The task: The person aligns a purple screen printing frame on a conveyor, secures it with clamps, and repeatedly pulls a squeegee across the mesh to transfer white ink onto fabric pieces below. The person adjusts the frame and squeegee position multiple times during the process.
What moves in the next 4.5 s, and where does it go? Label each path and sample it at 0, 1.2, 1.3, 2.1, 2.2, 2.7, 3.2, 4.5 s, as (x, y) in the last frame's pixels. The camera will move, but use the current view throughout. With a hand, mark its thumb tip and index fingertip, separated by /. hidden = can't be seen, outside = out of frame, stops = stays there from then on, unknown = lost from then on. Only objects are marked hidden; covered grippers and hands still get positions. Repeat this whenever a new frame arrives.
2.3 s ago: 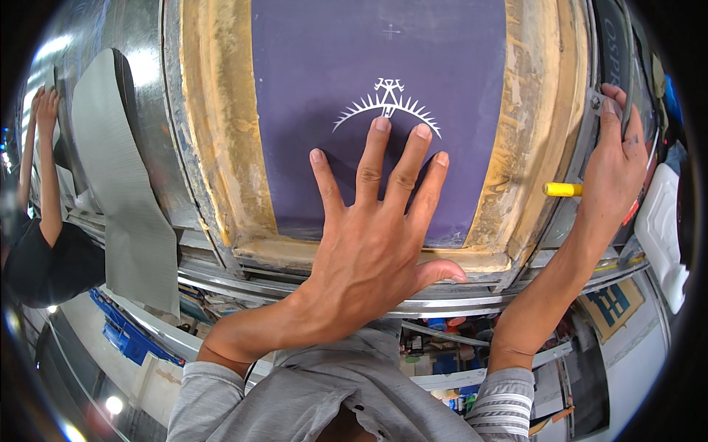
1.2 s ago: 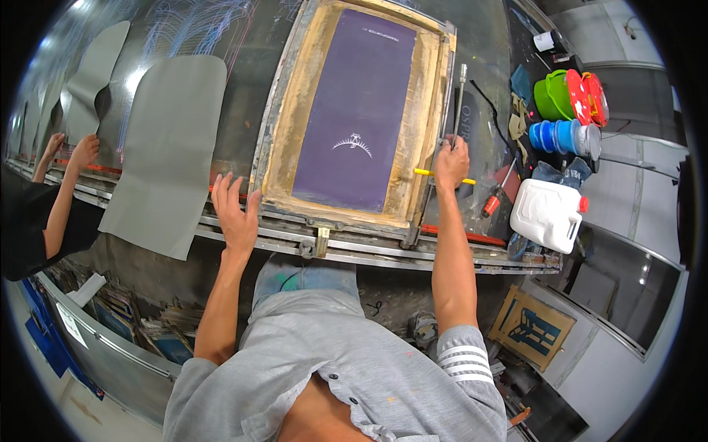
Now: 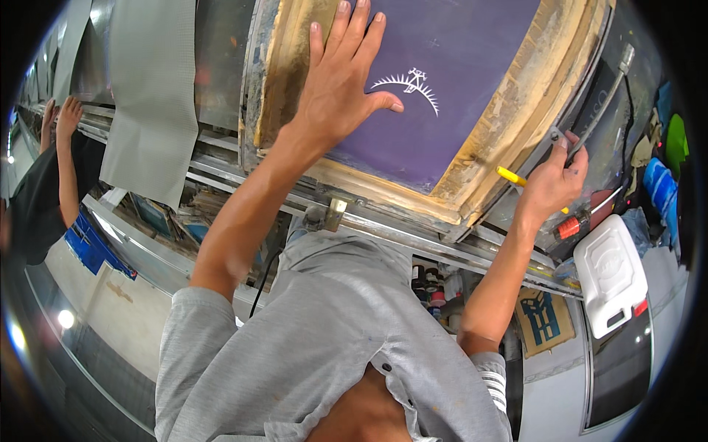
purple screen printing frame: (431, 50) outside outside outside outside outside outside (382, 72)
yellow-handled T socket wrench: (582, 141) (569, 157) (570, 154) (568, 162) (570, 164) (564, 165) (562, 151) hidden
left hand: (401, 108)/(389, 14) (538, 46)/outside (538, 47)/outside (539, 50)/outside (541, 51)/outside (549, 49)/outside (507, 24)/outside (260, 114)/(263, 73)
right hand: (564, 142)/(567, 136) (551, 161)/(550, 158) (551, 161)/(550, 159) (550, 166)/(549, 164) (550, 167)/(550, 166) (550, 168)/(550, 170) (546, 161)/(550, 153) (270, 437)/(286, 416)

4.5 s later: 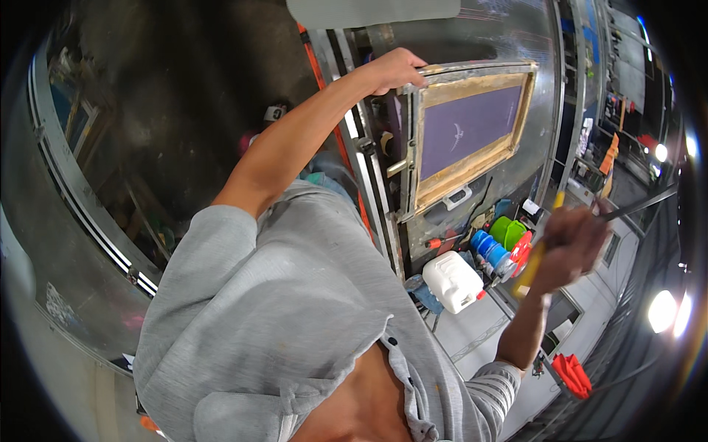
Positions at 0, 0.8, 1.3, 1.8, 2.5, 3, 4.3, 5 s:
purple screen printing frame: (469, 128) (470, 132) (450, 123) (449, 126) (450, 123) (448, 123) (440, 125) (438, 126)
yellow-handled T socket wrench: (606, 218) (519, 267) (471, 192) (464, 203) (462, 199) (465, 201) stops
left hand: (426, 86)/(433, 76) (420, 88)/(426, 77) (381, 89)/(380, 72) (370, 81)/(379, 66) (381, 97)/(403, 80) (403, 170)/(421, 138) (403, 182)/(423, 146) (402, 181)/(423, 146)
right hand: (527, 204)/(521, 195) (496, 225)/(491, 223) (462, 188)/(462, 189) (464, 196)/(456, 194) stops

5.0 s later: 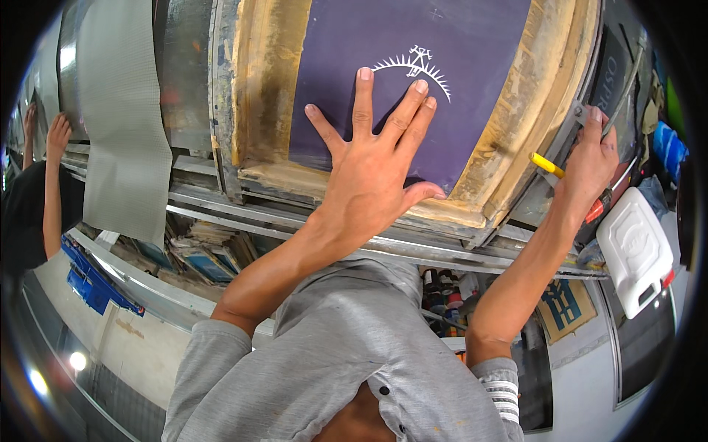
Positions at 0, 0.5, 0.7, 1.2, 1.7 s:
purple screen printing frame: (414, 42) (414, 41) (416, 35) outside outside
yellow-handled T socket wrench: (608, 126) (609, 126) (611, 123) (595, 127) (591, 138)
left hand: (437, 198)/(427, 106) (433, 201)/(428, 106) (446, 199)/(431, 107) (494, 95)/(441, 0) (542, 4)/outside
right hand: (595, 110)/(586, 113) (594, 110)/(585, 112) (594, 112)/(585, 115) (582, 122)/(574, 127) (580, 134)/(569, 138)

